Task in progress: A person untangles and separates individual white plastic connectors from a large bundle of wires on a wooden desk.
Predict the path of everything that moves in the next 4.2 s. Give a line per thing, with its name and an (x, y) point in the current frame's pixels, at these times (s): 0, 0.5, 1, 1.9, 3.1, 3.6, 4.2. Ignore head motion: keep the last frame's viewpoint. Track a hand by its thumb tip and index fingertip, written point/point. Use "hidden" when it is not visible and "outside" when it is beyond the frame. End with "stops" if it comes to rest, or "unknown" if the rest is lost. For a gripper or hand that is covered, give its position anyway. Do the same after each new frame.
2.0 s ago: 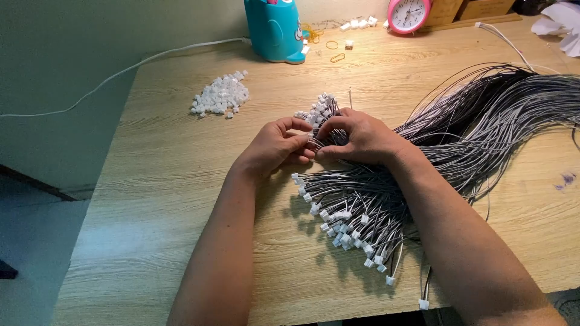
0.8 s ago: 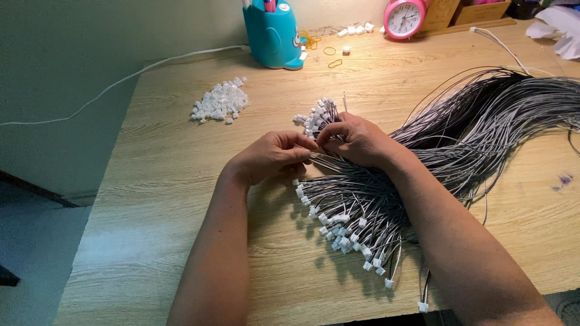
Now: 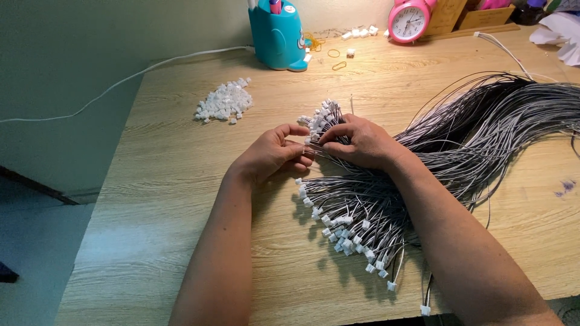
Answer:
left hand: (307, 150)/(309, 133) (304, 144)/(304, 130) (320, 166)/(314, 169) (309, 154)/(312, 145) (299, 170)/(317, 134) (295, 171)/(316, 133) (306, 150)/(305, 127)

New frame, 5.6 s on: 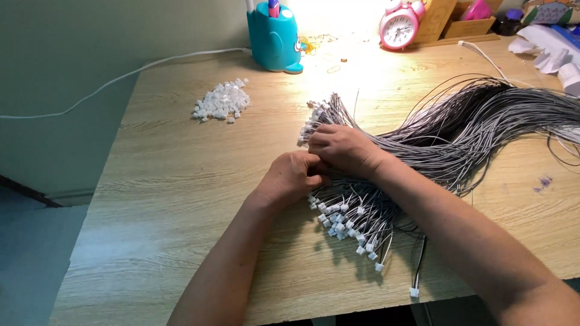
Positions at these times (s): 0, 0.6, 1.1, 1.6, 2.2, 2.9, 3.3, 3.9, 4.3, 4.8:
bundle of grey and black wires with white connectors: (426, 158) (425, 152) (431, 150) stops
left hand: (328, 179)/(326, 174) (316, 154)/(315, 151) (317, 145)/(320, 143) (317, 147)/(317, 137) (316, 146)/(313, 128) (314, 136)/(314, 127) (323, 142)/(324, 126) (319, 140)/(322, 121) (320, 141)/(321, 122) (334, 167)/(324, 156)
right hand: (318, 157)/(318, 155) (329, 130)/(342, 129) (339, 128)/(343, 127) (334, 139)/(338, 141) (336, 130)/(339, 136) (337, 139)/(343, 142) (338, 133)/(344, 139) (341, 136)/(344, 135) stops

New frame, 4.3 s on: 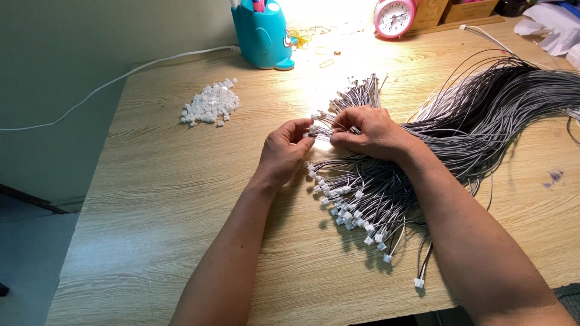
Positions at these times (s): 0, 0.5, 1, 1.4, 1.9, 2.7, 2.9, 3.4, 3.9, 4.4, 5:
left hand: (314, 141)/(314, 121) (328, 170)/(318, 157) (320, 162)/(319, 154) (317, 162)/(316, 146) (308, 139)/(312, 137) (309, 165)/(313, 156) (309, 148)/(313, 142) (308, 139)/(314, 133) (308, 159)/(311, 126) (314, 147)/(309, 129) (364, 195)/(357, 187)
right hand: (330, 140)/(336, 130) (334, 137)/(337, 134) (327, 155)/(331, 152) (328, 148)/(335, 152) (330, 142)/(338, 150) (332, 137)/(340, 141) (332, 137)/(337, 137) (329, 147)/(331, 138) (335, 136)/(332, 133) stops

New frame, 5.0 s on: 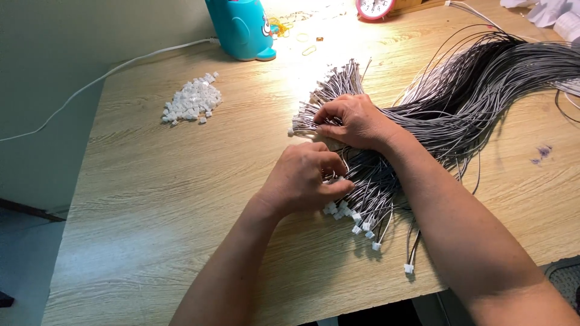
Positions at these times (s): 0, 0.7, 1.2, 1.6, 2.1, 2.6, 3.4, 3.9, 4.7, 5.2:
left hand: (350, 183)/(343, 176) (323, 152)/(325, 147) (298, 129)/(300, 127) (296, 129)/(295, 121) (300, 145)/(303, 140) (316, 159)/(315, 154) (323, 148)/(326, 151) (305, 167)/(321, 151) (316, 177)/(330, 162) (319, 152)/(328, 141)

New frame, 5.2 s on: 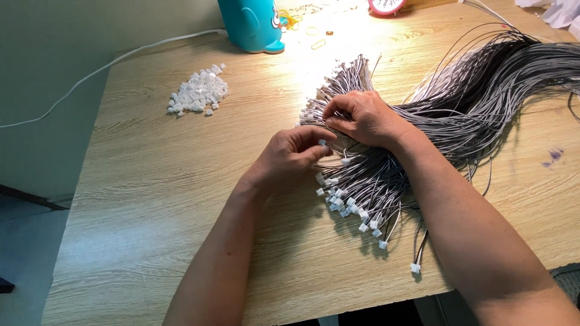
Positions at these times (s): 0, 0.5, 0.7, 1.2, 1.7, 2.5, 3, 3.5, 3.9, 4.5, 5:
left hand: (328, 148)/(337, 137) (319, 127)/(324, 114) (312, 124)/(317, 110) (325, 170)/(324, 159) (332, 170)/(333, 162) (321, 119)/(320, 121) (315, 115)/(311, 115) (310, 159)/(322, 139) (312, 153)/(315, 151) (309, 127)/(313, 124) (311, 172)/(316, 164)
right hand: (328, 121)/(329, 118) (325, 132)/(329, 131) (326, 125)/(330, 127) (325, 124)/(331, 126) (325, 124)/(329, 126) (327, 122)/(328, 123) (335, 153)/(319, 122) (329, 132)/(335, 98) (330, 129)/(325, 129) (325, 137)/(325, 132) (329, 134)/(322, 132)

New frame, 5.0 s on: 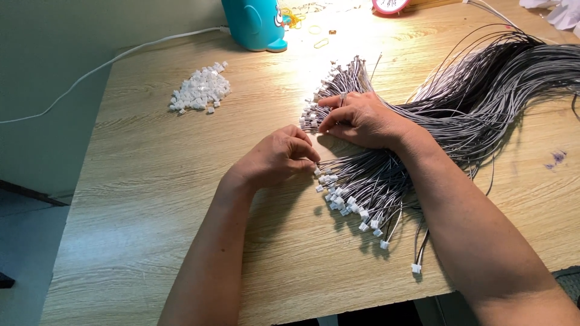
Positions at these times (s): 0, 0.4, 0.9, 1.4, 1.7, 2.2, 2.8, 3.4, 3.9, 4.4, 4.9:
left hand: (312, 170)/(317, 163) (314, 142)/(316, 142) (320, 171)/(317, 153) (314, 134)/(316, 129) (332, 165)/(330, 160) (331, 161)/(334, 158) (321, 132)/(323, 130) (326, 169)/(325, 169) (317, 140)/(321, 139) (316, 135)/(319, 130) (313, 132)/(320, 123)
right hand: (330, 133)/(324, 131) (325, 153)/(321, 133) (325, 136)/(323, 131) (322, 146)/(321, 132) (324, 134)/(323, 129) (326, 134)/(324, 128) (332, 144)/(322, 126) (334, 134)/(326, 126) (327, 135)/(322, 132) (328, 145)/(327, 141) (334, 125)/(323, 122)

